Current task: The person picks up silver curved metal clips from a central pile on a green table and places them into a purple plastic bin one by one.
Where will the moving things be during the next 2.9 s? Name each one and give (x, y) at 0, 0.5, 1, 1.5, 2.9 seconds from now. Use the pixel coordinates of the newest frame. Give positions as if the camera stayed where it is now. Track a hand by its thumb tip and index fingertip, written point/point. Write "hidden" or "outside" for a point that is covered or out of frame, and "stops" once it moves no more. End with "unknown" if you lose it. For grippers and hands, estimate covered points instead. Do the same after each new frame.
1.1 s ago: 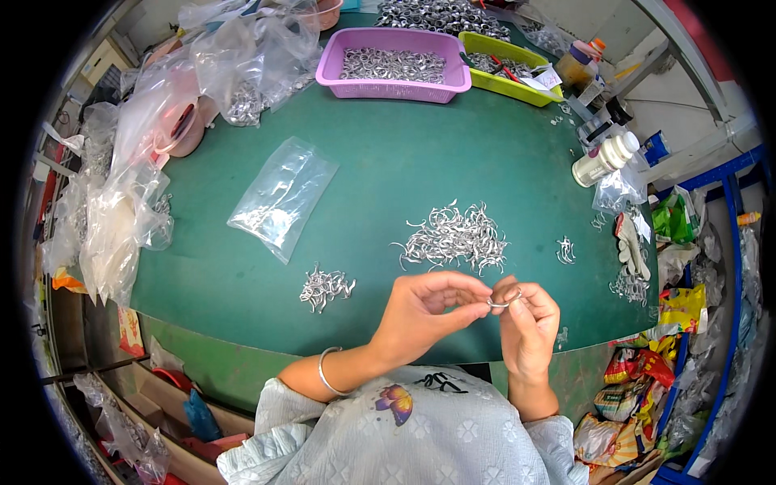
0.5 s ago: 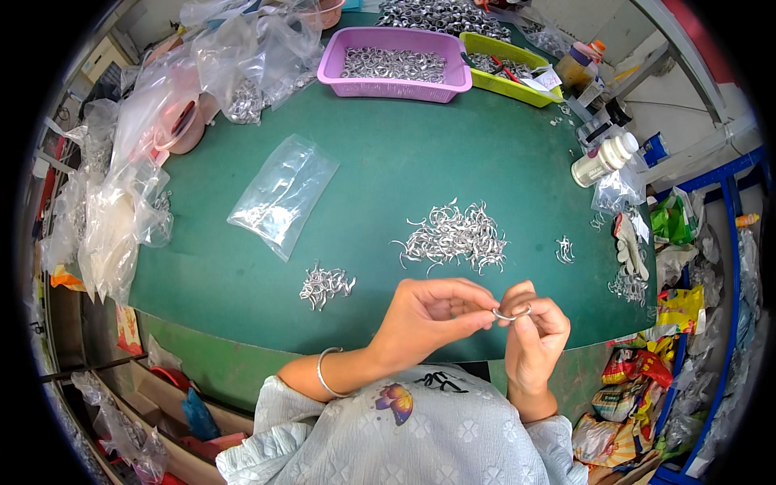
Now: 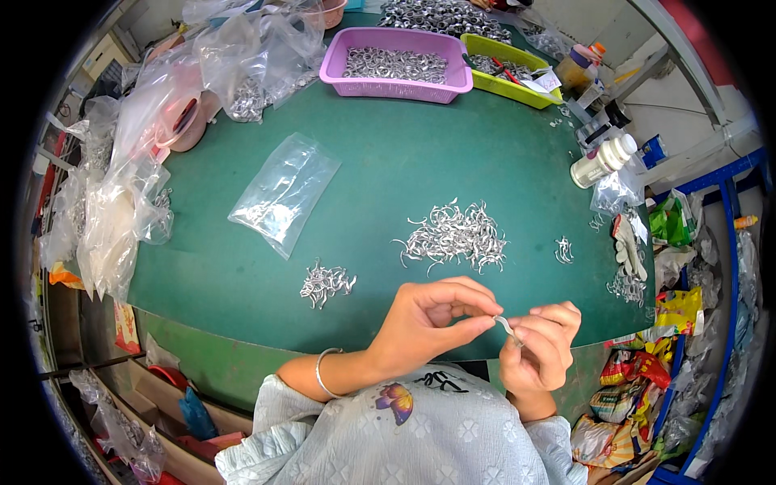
left hand: (483, 326)/(495, 311) (482, 334)/(496, 322) (486, 337)/(500, 322) (485, 326)/(498, 315) (484, 342)/(497, 331)
right hand: (503, 329)/(515, 327) (498, 340)/(501, 348) (498, 340)/(499, 352) (507, 330)/(514, 322) (508, 344)/(515, 339)

